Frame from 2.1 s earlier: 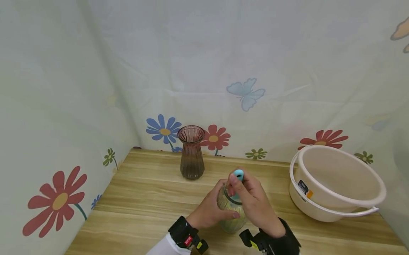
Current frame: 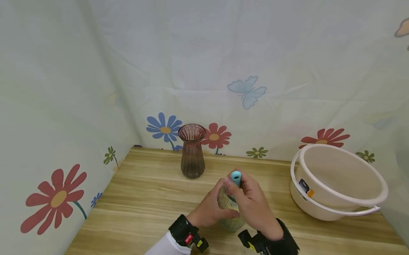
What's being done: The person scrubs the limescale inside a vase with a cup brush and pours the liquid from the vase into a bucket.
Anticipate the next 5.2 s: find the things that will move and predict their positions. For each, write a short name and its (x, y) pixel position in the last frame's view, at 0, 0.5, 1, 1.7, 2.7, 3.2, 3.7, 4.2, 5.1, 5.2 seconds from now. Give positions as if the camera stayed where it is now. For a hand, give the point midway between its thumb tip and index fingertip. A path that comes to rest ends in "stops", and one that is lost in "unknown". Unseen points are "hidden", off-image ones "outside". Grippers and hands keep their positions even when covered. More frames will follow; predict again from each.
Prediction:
yellow sponge cup brush with blue handle: (234, 196) (236, 196) (240, 194) (244, 191) (267, 199) (284, 195) (296, 193) (305, 191) (286, 183) (286, 184)
right hand: (230, 182) (232, 181) (241, 175) (249, 169) (299, 195) unknown

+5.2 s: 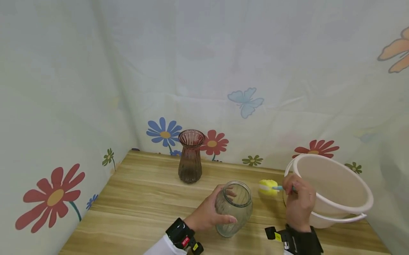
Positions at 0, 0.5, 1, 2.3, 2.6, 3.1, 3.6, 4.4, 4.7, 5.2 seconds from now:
yellow sponge cup brush with blue handle: (281, 188) (277, 189) (277, 188) (284, 203) (288, 211) (286, 218) stops
right hand: (293, 185) (284, 181) (285, 178) (292, 204) (298, 217) (296, 232) (291, 231) (293, 236) (280, 217) (244, 194)

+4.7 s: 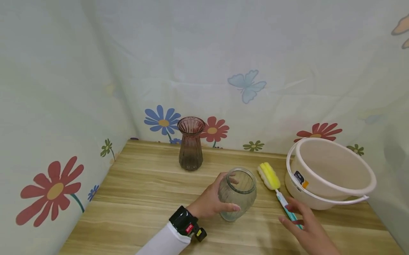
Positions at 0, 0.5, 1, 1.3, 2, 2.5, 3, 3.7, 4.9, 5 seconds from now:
left hand: (240, 187) (237, 183) (234, 174) (233, 177) (230, 176) (229, 176) (229, 176) (228, 176) (226, 175) (225, 174)
right hand: (282, 203) (246, 182) (236, 177) (234, 177) (234, 178) stops

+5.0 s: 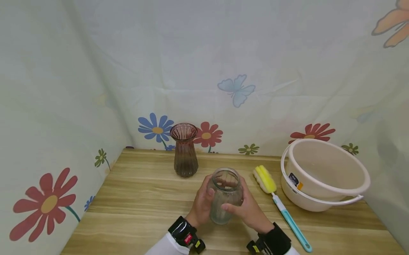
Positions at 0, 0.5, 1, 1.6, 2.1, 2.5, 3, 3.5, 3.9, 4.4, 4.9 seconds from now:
clear ribbed glass vase: (225, 196) (224, 193) (225, 193) (252, 176) (282, 159) (294, 154) (294, 156) (301, 156) stops
left hand: (219, 179) (217, 175) (218, 174) (242, 186) (256, 172) (258, 161) (264, 166) (271, 171) stops
right hand: (229, 185) (226, 189) (227, 186) (252, 171) unknown

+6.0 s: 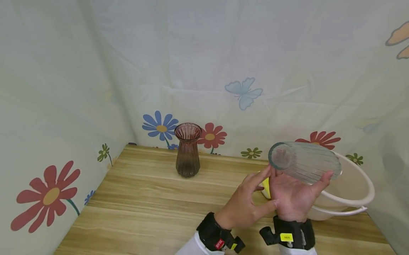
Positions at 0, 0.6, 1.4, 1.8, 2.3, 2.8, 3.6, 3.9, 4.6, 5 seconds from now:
clear ribbed glass vase: (305, 163) (295, 159) (262, 159) (244, 164) (227, 166) (209, 175) (162, 168) (155, 165) (145, 161) (143, 160)
left hand: (276, 180) (260, 166) (250, 171) (242, 174) (228, 173) (209, 179) (168, 172) (161, 168) (151, 164) (150, 163)
right hand: (315, 156) (302, 153) (260, 160) (243, 164) (229, 168) (215, 175) (199, 190) stops

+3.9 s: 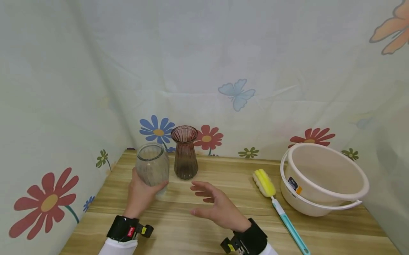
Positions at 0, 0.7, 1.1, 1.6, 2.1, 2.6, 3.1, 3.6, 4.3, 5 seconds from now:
clear ribbed glass vase: (153, 168) (143, 164) stops
left hand: (159, 171) (149, 167) (148, 167) (147, 168) (146, 178) (153, 180) (172, 175) (182, 166) (189, 156) (189, 153)
right hand: (195, 193) (195, 193) (196, 193) (196, 193) (195, 194) (195, 194) (196, 193) (199, 186) (203, 173) (196, 172)

